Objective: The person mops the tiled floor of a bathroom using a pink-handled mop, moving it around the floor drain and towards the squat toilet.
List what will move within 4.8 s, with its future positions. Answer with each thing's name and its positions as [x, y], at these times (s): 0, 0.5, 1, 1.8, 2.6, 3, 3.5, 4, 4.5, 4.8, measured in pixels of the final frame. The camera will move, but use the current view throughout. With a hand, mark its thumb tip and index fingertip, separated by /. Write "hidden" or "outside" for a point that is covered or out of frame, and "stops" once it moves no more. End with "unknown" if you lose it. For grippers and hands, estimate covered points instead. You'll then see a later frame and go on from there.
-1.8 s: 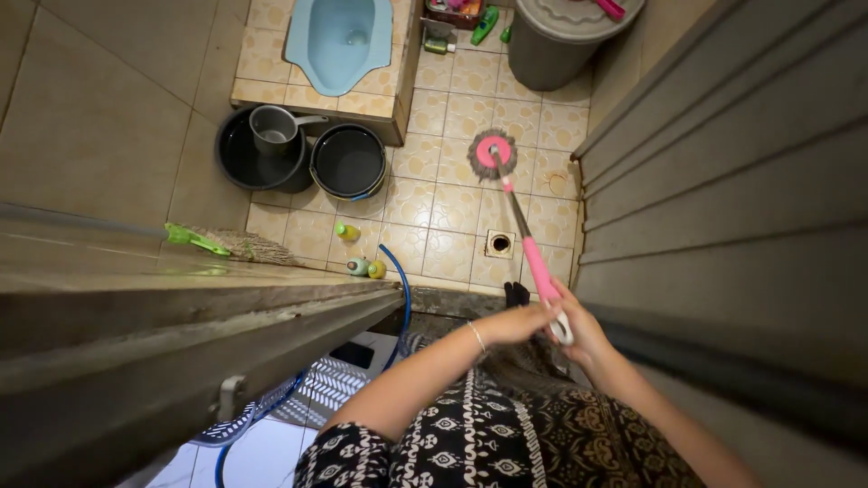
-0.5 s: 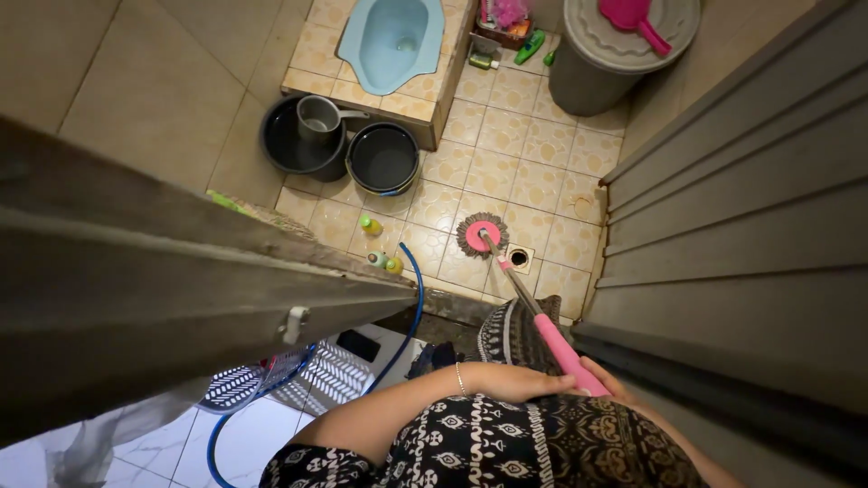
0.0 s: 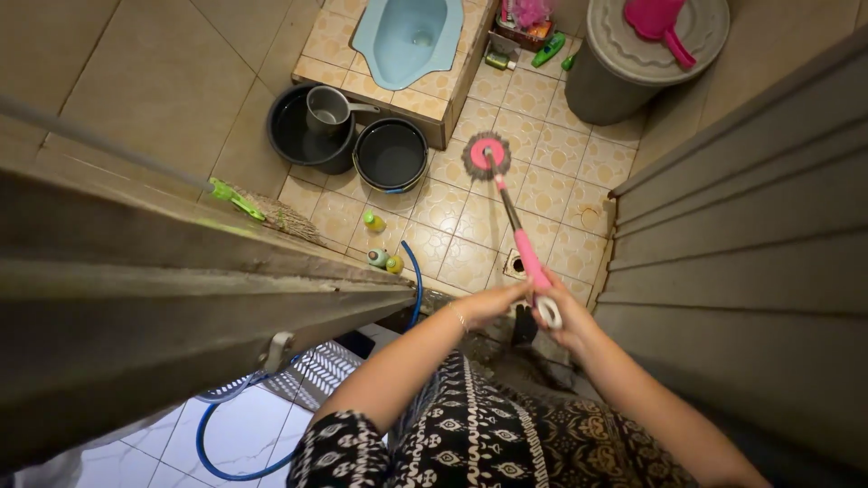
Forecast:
pink-handled spin mop: [510, 209] [508, 124] [486, 250] [457, 280] [495, 340] [503, 222] [521, 144] [541, 279] [551, 242] [563, 161]
left hand: [530, 280]/[543, 293] [530, 189]/[542, 196] [534, 346]/[542, 352] [515, 376]/[517, 412] [547, 456]/[557, 471] [540, 309]/[547, 305] [544, 222]/[546, 223] [572, 407]/[578, 407] [569, 349]/[580, 355] [578, 240]/[584, 239]
right hand: [538, 288]/[541, 265] [527, 181]/[531, 167] [532, 344]/[532, 320] [512, 375]/[513, 351] [548, 433]/[547, 404] [541, 310]/[539, 290] [539, 212]/[541, 196] [568, 391]/[572, 365] [572, 339]/[570, 316] [571, 231]/[573, 216]

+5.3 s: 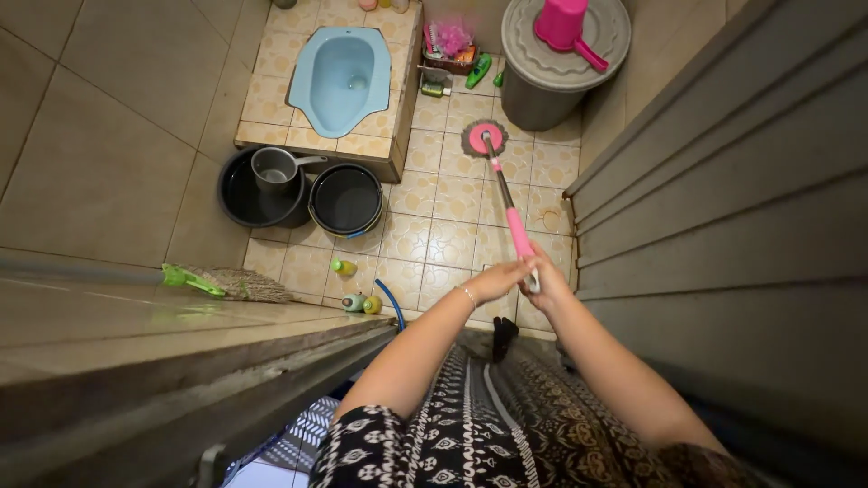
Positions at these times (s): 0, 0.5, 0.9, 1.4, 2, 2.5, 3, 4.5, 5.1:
pink-handled spin mop: [505, 190] [542, 338] [550, 298] [555, 196] [591, 318] [598, 333] [603, 191] [513, 201] [508, 219]
left hand: [529, 264]/[532, 278] [576, 475]/[575, 468] [576, 416]/[577, 410] [578, 275]/[568, 265] [621, 453]/[615, 440] [635, 470]/[627, 457] [613, 282]/[601, 270] [537, 272]/[520, 257] [535, 296]/[513, 277]
right hand: [528, 258]/[529, 240] [585, 433]/[583, 405] [575, 389]/[574, 366] [561, 258]/[567, 248] [614, 419]/[615, 397] [622, 448]/[624, 421] [600, 258]/[606, 247] [524, 266]/[530, 254] [522, 288]/[522, 271]

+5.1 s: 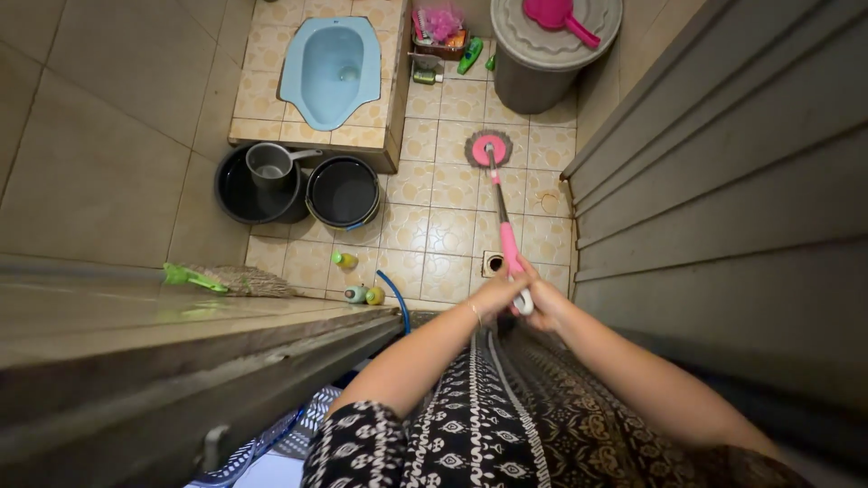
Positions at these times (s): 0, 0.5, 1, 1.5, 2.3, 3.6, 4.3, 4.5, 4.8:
pink-handled spin mop: [500, 202] [486, 313] [479, 203] [470, 153] [466, 303] [443, 274] [424, 268] [416, 237] [422, 265]
left hand: [530, 277]/[508, 260] [547, 434]/[500, 382] [524, 273]/[503, 261] [499, 203]/[499, 202] [521, 395]/[513, 372] [497, 355]/[490, 333] [473, 333]/[473, 325] [454, 294]/[456, 284] [472, 331]/[476, 328]
right hand: [517, 270]/[517, 253] [536, 411]/[526, 367] [509, 268]/[503, 252] [489, 208]/[490, 193] [512, 383]/[509, 355] [491, 357]/[489, 329] [468, 331]/[464, 314] [449, 290]/[444, 280] [461, 332]/[461, 308]

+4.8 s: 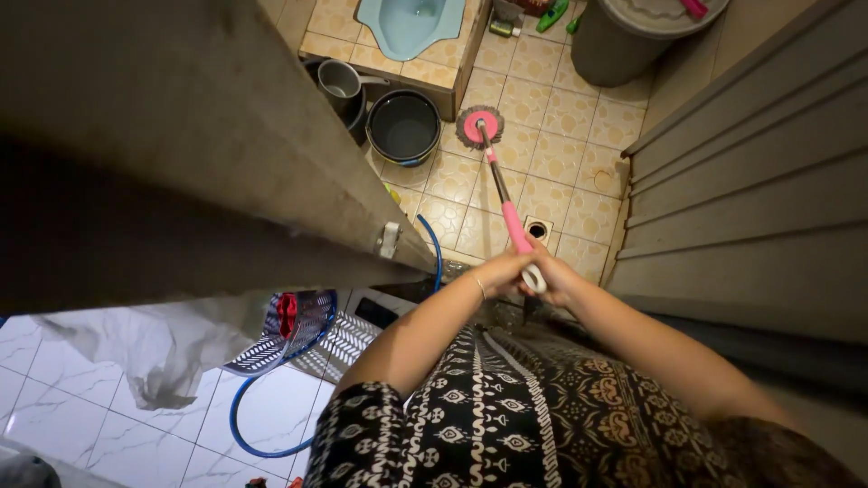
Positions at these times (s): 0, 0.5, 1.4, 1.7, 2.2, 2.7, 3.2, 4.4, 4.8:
pink-handled spin mop: [499, 183] [511, 265] [504, 228] [528, 252] [530, 136] [532, 52] [574, 176] [608, 89] [622, 213]
left hand: [538, 252]/[539, 253] [583, 352]/[585, 359] [554, 309]/[557, 338] [584, 340]/[567, 337] [569, 210]/[562, 211] [568, 115]/[549, 112] [613, 270]/[601, 275] [624, 165]/[612, 172] [643, 314]/[629, 308]
right hand: [525, 254]/[524, 235] [570, 358]/[569, 324] [553, 320]/[554, 295] [577, 348]/[572, 321] [557, 210]/[555, 193] [544, 112]/[546, 102] [600, 274]/[597, 253] [606, 158]/[608, 146] [628, 310]/[626, 294]

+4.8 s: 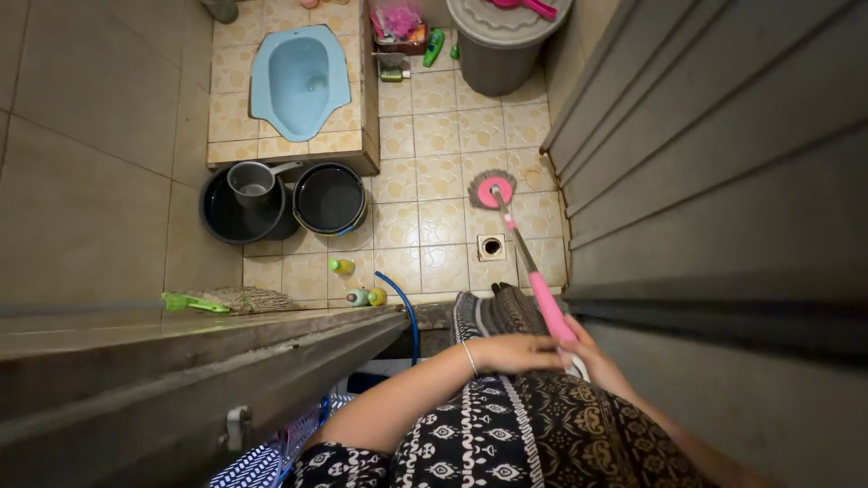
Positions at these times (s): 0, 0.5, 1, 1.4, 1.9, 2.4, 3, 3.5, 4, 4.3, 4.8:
pink-handled spin mop: [522, 251] [541, 241] [530, 143] [552, 196] [580, 298] [560, 168] [550, 139] [522, 282] [496, 200] [474, 140] [476, 208]
left hand: [563, 362]/[560, 346] [585, 351]/[576, 337] [555, 211]/[551, 229] [587, 286]/[585, 297] [627, 413]/[626, 420] [591, 261]/[591, 262] [575, 223]/[567, 226] [566, 401]/[568, 373] [545, 293]/[537, 285] [513, 209]/[508, 209] [517, 294]/[516, 297]
right hand: [566, 341]/[564, 319] [577, 331]/[574, 308] [544, 211]/[545, 197] [584, 283]/[585, 265] [620, 404]/[619, 375] [576, 250]/[582, 235] [558, 215]/[558, 203] [564, 372]/[572, 345] [532, 278]/[531, 260] [497, 205]/[496, 192] [512, 292]/[512, 267]

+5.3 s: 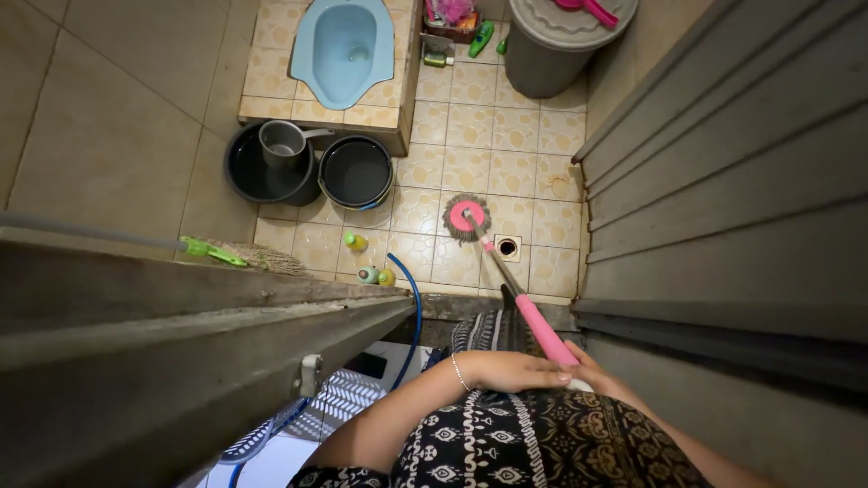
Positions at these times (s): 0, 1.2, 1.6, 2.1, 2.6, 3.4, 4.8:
pink-handled spin mop: [506, 272] [488, 190] [481, 268] [459, 158] [459, 118] [480, 313] [489, 299]
left hand: [563, 380]/[570, 375] [537, 281]/[539, 279] [543, 374]/[554, 368] [514, 222]/[521, 241] [499, 182]/[509, 181] [547, 397]/[561, 400] [572, 410]/[593, 420]
right hand: [563, 362]/[563, 340] [533, 274]/[528, 251] [554, 363]/[543, 336] [509, 224]/[502, 211] [494, 176]/[492, 162] [562, 378]/[551, 352] [572, 383]/[564, 359]

